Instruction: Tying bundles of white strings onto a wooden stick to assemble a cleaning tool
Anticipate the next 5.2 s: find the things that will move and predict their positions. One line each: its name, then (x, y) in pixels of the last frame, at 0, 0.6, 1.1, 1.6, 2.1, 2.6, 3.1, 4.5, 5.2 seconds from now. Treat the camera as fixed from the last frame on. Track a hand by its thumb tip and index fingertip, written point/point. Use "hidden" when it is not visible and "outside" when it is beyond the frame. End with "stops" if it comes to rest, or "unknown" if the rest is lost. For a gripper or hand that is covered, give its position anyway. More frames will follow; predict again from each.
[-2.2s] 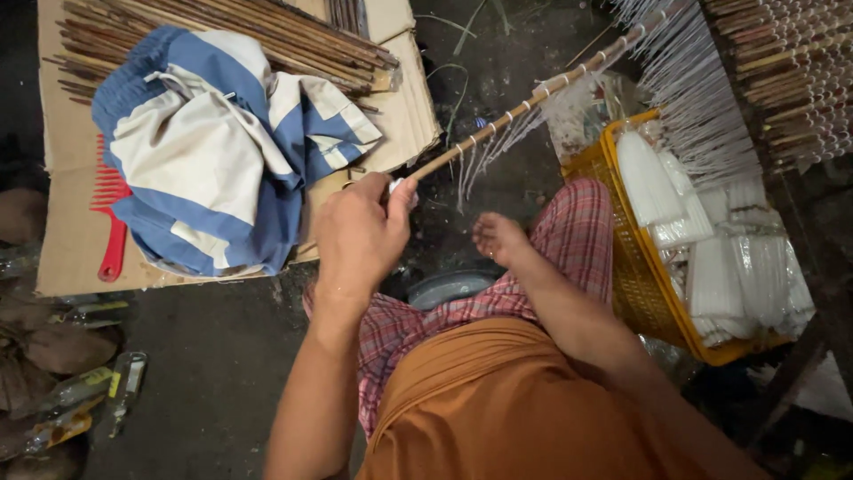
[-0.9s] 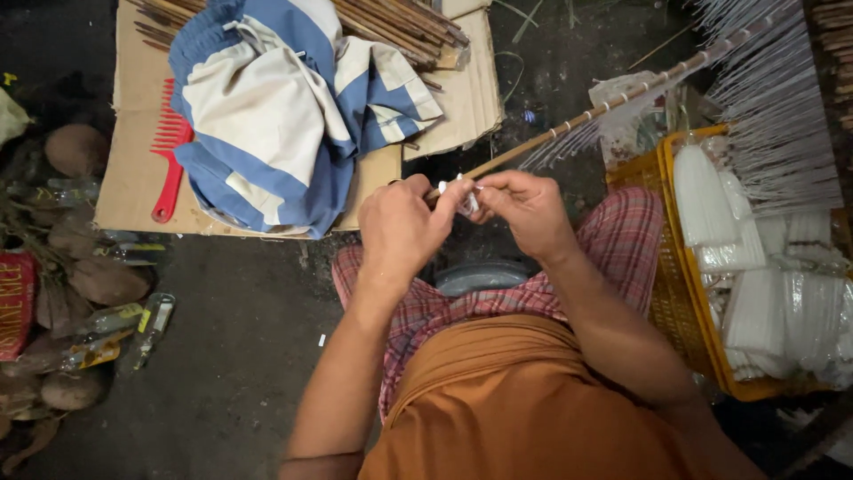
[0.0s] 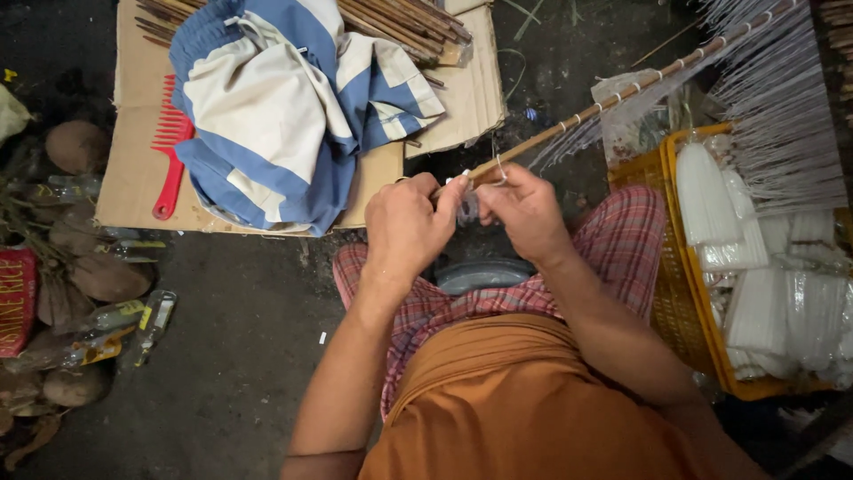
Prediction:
long wooden stick with white string loops: (606, 103) (602, 101) (610, 109) (606, 109) (595, 106) (593, 103) (594, 108) (597, 113) (525, 147)
bundle of white strings: (468, 201) (474, 196) (477, 208) (476, 203) (473, 184) (468, 200) (463, 191) (484, 198) (479, 184)
left hand: (462, 182)/(435, 207) (459, 181)/(432, 206) (467, 189)/(432, 210) (464, 189)/(431, 214) (465, 193)/(427, 209) (457, 191)/(428, 211) (458, 190)/(430, 211) (473, 195)/(430, 212) (451, 198)/(429, 212)
right hand: (477, 189)/(476, 178) (492, 179)/(482, 178) (492, 177)/(485, 182) (486, 184)/(481, 184) (507, 171)/(504, 172) (481, 188)/(481, 180) (470, 196)/(474, 187) (502, 175)/(493, 185) (513, 184)/(508, 181)

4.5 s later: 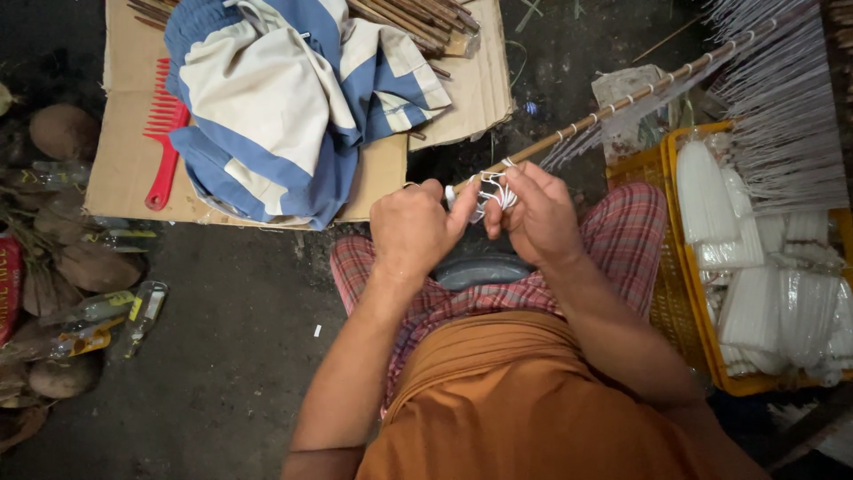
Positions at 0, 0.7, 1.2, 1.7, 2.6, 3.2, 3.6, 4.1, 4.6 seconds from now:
long wooden stick with white string loops: (610, 109) (534, 142) (539, 132) (604, 110) (612, 109) (623, 113) (626, 113) (626, 86) (651, 76)
bundle of white strings: (490, 193) (484, 179) (478, 181) (473, 183) (484, 197) (489, 191) (486, 210) (478, 210) (490, 205)
left hand: (481, 191)/(435, 207) (457, 193)/(433, 206) (459, 181)/(433, 200) (461, 186)/(430, 206) (462, 185)/(427, 208) (469, 186)/(433, 208) (471, 187)/(437, 208) (460, 170)/(428, 193) (482, 156)/(446, 180)
right hand: (508, 170)/(499, 180) (518, 180)/(513, 177) (520, 153)/(519, 163) (530, 158)/(526, 161) (531, 158)/(526, 162) (552, 169)/(540, 175) (562, 169)/(552, 176) (538, 193)/(530, 207) (526, 199)/(524, 208)

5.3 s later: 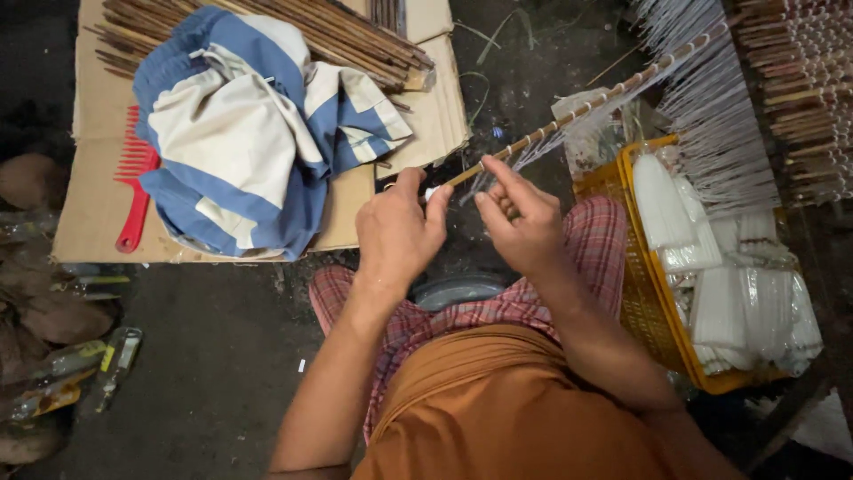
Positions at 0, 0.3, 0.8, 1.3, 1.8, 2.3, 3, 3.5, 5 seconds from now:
bundle of white strings: (446, 196) (440, 198) (450, 216) (454, 211) (452, 217) (454, 215) (452, 214) (452, 220) (446, 209)
left hand: (444, 189)/(421, 181) (448, 195)/(429, 182) (440, 205)/(449, 189) (438, 206)/(458, 192) (434, 204)/(450, 191) (432, 206)/(450, 193) (430, 207)/(447, 193) (428, 209)/(445, 195) (429, 199)/(447, 182)
right hand: (482, 194)/(488, 159) (485, 197)/(488, 167) (478, 178)/(472, 183) (469, 207)/(467, 202) (478, 194)/(475, 192) (487, 184)/(481, 187) (488, 189)/(485, 184) (492, 189)/(483, 189) (462, 203)/(458, 196)

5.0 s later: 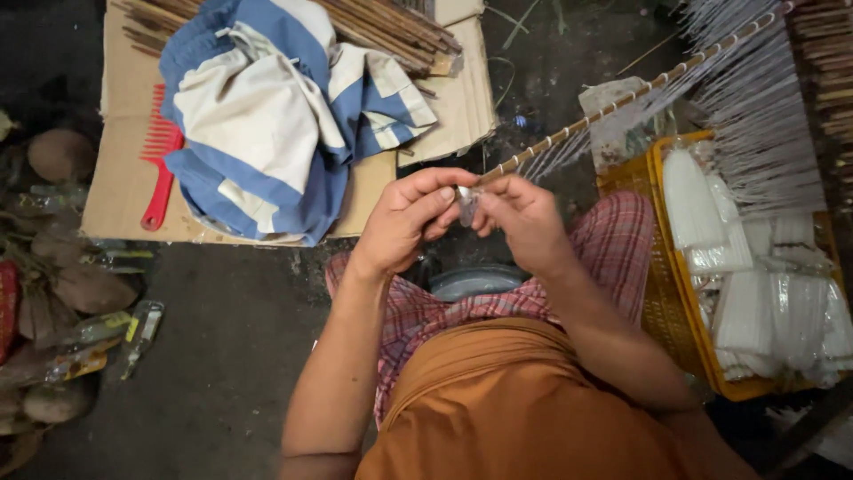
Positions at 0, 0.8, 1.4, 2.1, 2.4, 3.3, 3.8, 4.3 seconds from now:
long wooden stick with white string loops: (616, 105) (612, 112) (607, 110) (605, 116) (606, 117) (596, 106) stops
left hand: (450, 192)/(470, 175) (451, 195)/(463, 181) (447, 195)/(459, 184) (452, 195)/(460, 186) (453, 192)/(458, 186) (450, 197)/(465, 182) (449, 196)/(463, 186) (449, 195)/(454, 192)
right hand: (483, 196)/(479, 189) (478, 201)/(477, 197) (476, 201)/(475, 197) (492, 190)/(486, 191) (480, 204)/(477, 197) (491, 193)/(484, 197) (473, 212)/(474, 203) (493, 192)/(491, 195)

